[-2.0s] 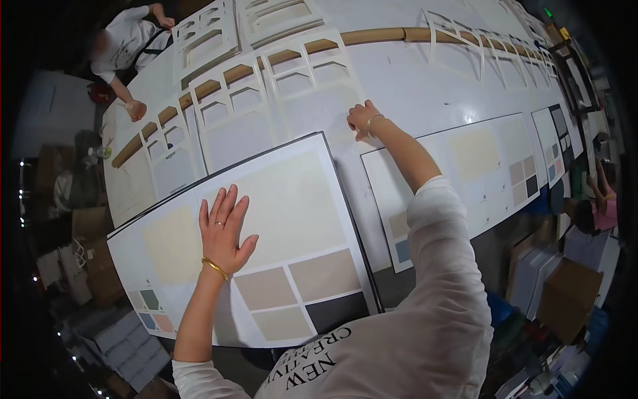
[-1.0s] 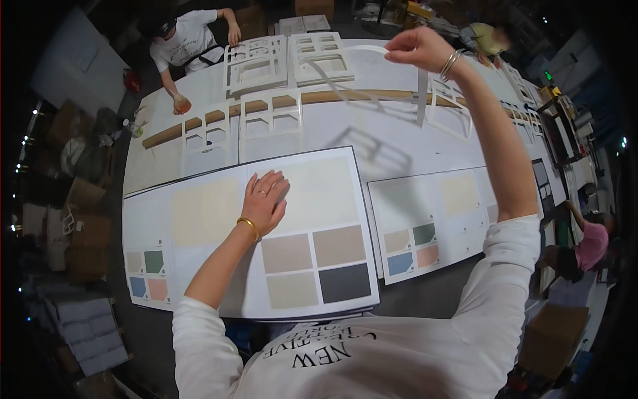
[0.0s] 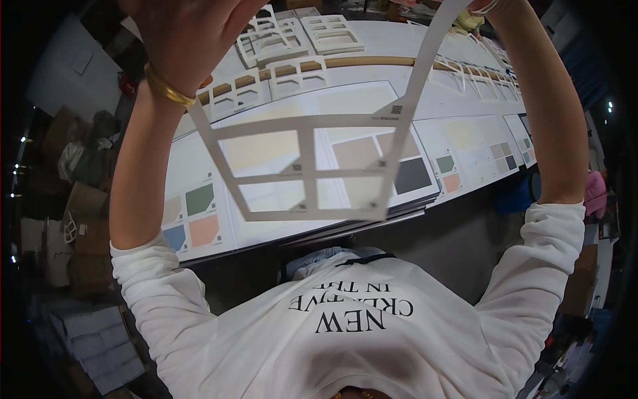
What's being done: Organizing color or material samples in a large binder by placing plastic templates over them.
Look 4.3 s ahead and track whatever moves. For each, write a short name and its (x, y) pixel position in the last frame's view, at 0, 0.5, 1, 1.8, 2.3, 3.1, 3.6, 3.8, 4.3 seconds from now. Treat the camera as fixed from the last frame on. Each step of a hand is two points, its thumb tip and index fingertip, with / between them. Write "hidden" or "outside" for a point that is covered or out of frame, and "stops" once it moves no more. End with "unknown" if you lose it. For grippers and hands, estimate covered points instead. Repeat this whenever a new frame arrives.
white window template: (304, 110) (247, 119) (243, 129) (267, 155) (269, 156) (265, 158) (258, 159) (265, 158) (257, 161)
left hand: outside outside (203, 22)/(198, 8) (240, 88)/(239, 79) (249, 93)/(248, 84) (248, 96)/(246, 88) stops
right hand: outside (380, 124)/(383, 102) (293, 217)/(287, 208) (298, 235)/(292, 225) stops

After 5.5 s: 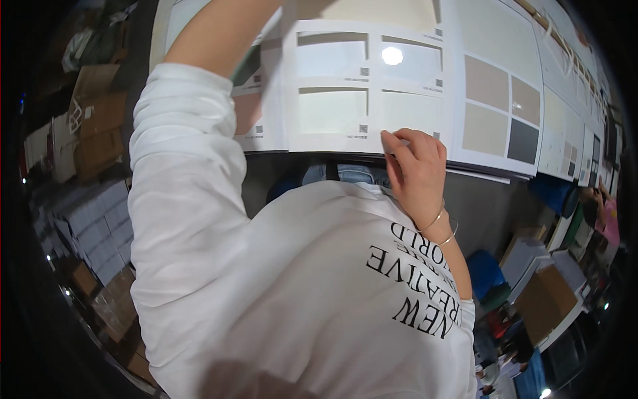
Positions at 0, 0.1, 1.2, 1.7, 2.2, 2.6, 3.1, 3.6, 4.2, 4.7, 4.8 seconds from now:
white window template: (374, 26) (375, 25) (375, 26) (375, 27) (373, 27) (371, 30) (369, 31) (360, 30) stops
right hand: (393, 156)/(388, 136) (395, 155)/(388, 136) (394, 151)/(386, 135) (393, 152)/(385, 137) (394, 152)/(385, 136) (391, 152)/(384, 136) (449, 146)/(455, 138) (446, 153)/(451, 155) (445, 155)/(450, 157) (444, 156)/(449, 158) (445, 155)/(452, 153)

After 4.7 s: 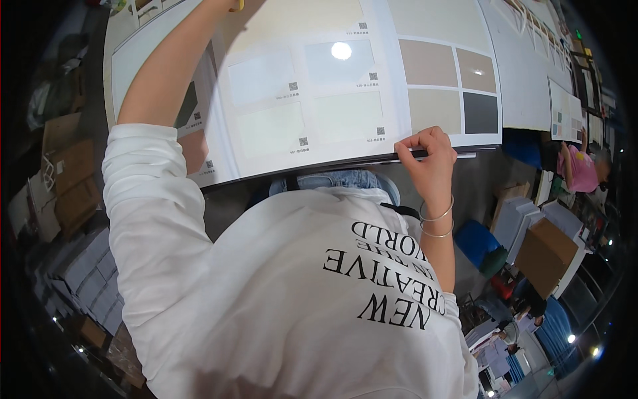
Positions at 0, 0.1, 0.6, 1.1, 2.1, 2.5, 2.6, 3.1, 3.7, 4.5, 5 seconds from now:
white window template: (296, 40) (297, 39) (301, 44) (289, 48) (296, 57) (297, 57) (296, 54) (299, 47) stops
right hand: (399, 147)/(405, 148) (399, 146)/(407, 142) (323, 134)/(324, 83) (261, 111)/(250, 71) outside (346, 9)/outside (355, 52)/(349, 12) (398, 193)/(381, 158) outside (350, 38)/(351, 1) (381, 140)/(389, 90)

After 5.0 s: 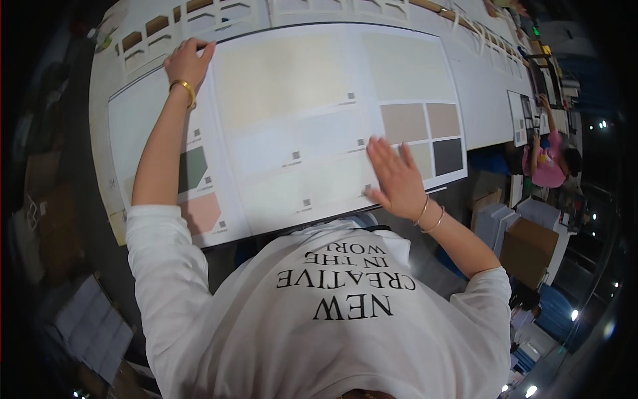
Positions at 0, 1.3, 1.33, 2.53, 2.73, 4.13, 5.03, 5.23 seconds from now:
white window template: (294, 118) (294, 118) (294, 118) (301, 116) (366, 106) (468, 125) (487, 109) (487, 106)
tri-fold color sample binder: (294, 118) (294, 118) (294, 118) (301, 118) (363, 108) (467, 125) (485, 109) (485, 106)
left hand: (212, 45)/(203, 47) (212, 40)/(202, 39) (212, 39)/(202, 39) (142, 171)/(124, 171) (193, 180)/(166, 168) (464, 136)/(457, 121) (327, 164)/(325, 153) (286, 167)/(284, 156)
right hand: (367, 189)/(371, 146) (258, 224)/(248, 187) (276, 218)/(272, 179) (477, 161)/(479, 166) (500, 144)/(500, 147) (451, 170)/(446, 169) (450, 134)/(455, 133) (440, 133)/(440, 136)

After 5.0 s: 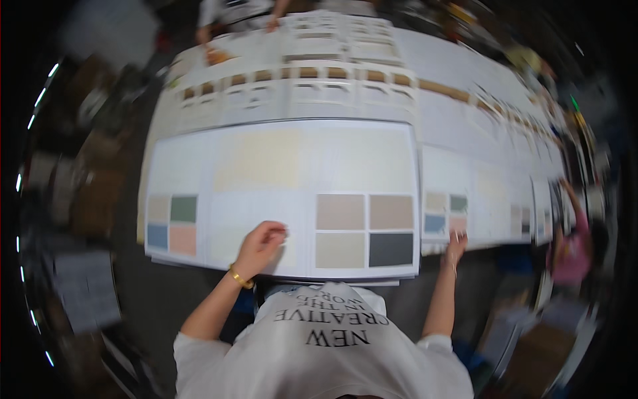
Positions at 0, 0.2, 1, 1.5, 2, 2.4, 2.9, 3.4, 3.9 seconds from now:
white window template: (492, 199) (495, 196) (494, 193) (502, 196) (501, 191) (509, 189) (504, 193) (499, 197) (493, 207)
tri-fold color sample binder: (490, 199) (492, 196) (491, 193) (498, 196) (496, 193) (502, 193) (503, 195) (495, 201) (489, 210)
white window template: (385, 104) (385, 104) (385, 104) (385, 104) (393, 124) (385, 123) (394, 130) (405, 133) (406, 125)
left hand: (279, 237)/(281, 228) (246, 230)/(248, 222) (271, 246)/(273, 238) (402, 170)/(402, 161) (427, 158)/(417, 142) (410, 159)/(408, 150) (411, 161)/(408, 157) (409, 163)/(407, 160) (409, 152)/(410, 145)
right hand: (450, 230)/(458, 229) (440, 228)/(443, 232) (434, 218)/(424, 221) (456, 222)/(451, 223) (457, 229)/(451, 228) (495, 243)/(495, 239) (507, 246)/(506, 242) (489, 264)/(488, 259) (429, 284)/(424, 289)

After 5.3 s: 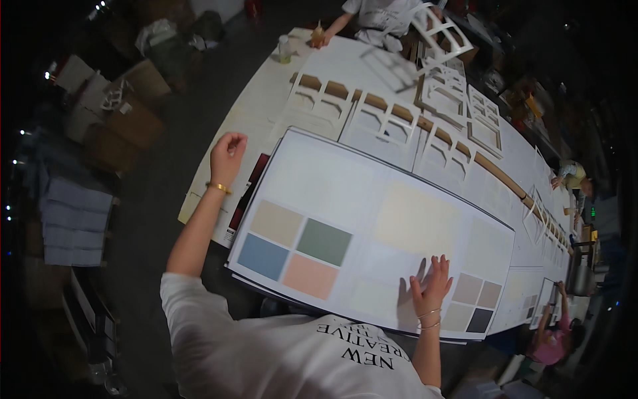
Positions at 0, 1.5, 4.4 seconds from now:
white window template: (315, 112) (315, 114) (315, 179)
left hand: (248, 143)/(248, 140) (284, 150)/(287, 141) (303, 5)/outside
right hand: (413, 279)/(434, 259) (388, 291)/(410, 278) (297, 273)/(298, 261)

